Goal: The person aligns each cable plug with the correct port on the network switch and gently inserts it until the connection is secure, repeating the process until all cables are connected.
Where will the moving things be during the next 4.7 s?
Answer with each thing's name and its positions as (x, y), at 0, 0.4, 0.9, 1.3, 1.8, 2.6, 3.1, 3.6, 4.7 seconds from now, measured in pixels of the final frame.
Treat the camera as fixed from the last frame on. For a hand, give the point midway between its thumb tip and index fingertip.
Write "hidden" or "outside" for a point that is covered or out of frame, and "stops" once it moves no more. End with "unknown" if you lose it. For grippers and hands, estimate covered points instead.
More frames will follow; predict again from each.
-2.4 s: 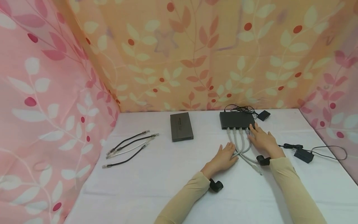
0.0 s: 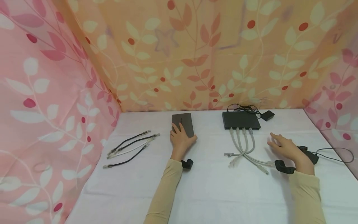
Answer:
gray network switch: (183, 126) (184, 128) (187, 132) (190, 135) (191, 136) (193, 142) (195, 145) (196, 145) hidden
black power adapter with cord: (312, 157) (312, 157) (312, 157) (312, 157) (312, 157) (312, 157) (312, 157) (312, 157) (300, 151)
left hand: (187, 129) (187, 132) (188, 136) (189, 141) (189, 144) (191, 150) (193, 153) (194, 153) unknown
right hand: (269, 139) (241, 139) (220, 143) (210, 137) (207, 132) (211, 138) (214, 141) (243, 130) (288, 149)

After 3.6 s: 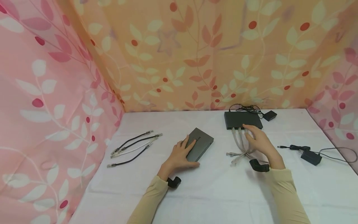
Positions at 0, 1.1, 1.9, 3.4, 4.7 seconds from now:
black power adapter with cord: (311, 157) (302, 150) (303, 151) (305, 155) (296, 142)
right hand: (245, 130) (291, 149) (291, 147) (296, 135) (275, 122)

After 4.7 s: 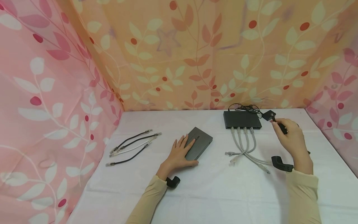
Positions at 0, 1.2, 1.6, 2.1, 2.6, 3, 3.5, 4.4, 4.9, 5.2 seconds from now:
black power adapter with cord: (295, 142) (298, 154) stops
right hand: (275, 122) (228, 139) (221, 144) (218, 146) (217, 146) (215, 149) stops

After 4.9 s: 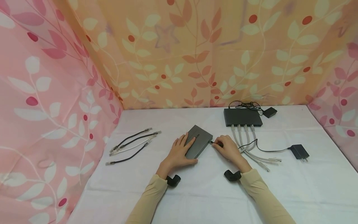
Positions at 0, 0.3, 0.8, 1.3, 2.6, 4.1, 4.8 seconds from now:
right hand: (213, 146) (213, 146) (212, 145) (212, 144) (209, 138) (199, 156) (202, 155)

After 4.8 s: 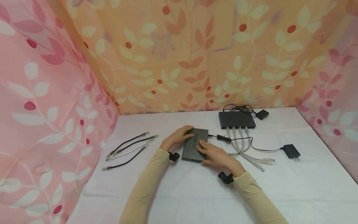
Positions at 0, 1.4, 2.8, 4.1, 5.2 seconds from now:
gray network switch: (195, 145) (200, 142) (202, 140) (201, 140) hidden
left hand: (193, 132) (188, 134) (191, 140) (152, 143) (143, 150)
right hand: (199, 157) (212, 148) (216, 142) (209, 149) unknown

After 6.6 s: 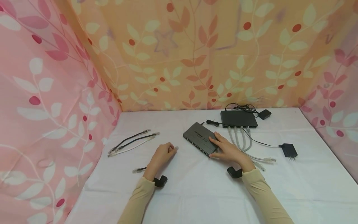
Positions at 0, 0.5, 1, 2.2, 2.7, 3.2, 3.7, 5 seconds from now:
short black ethernet cable: (157, 163) (167, 166) (177, 169) (185, 171) stops
left hand: (174, 151) (185, 155) (195, 158) (203, 157) (204, 157) (204, 157) (199, 156) (149, 139)

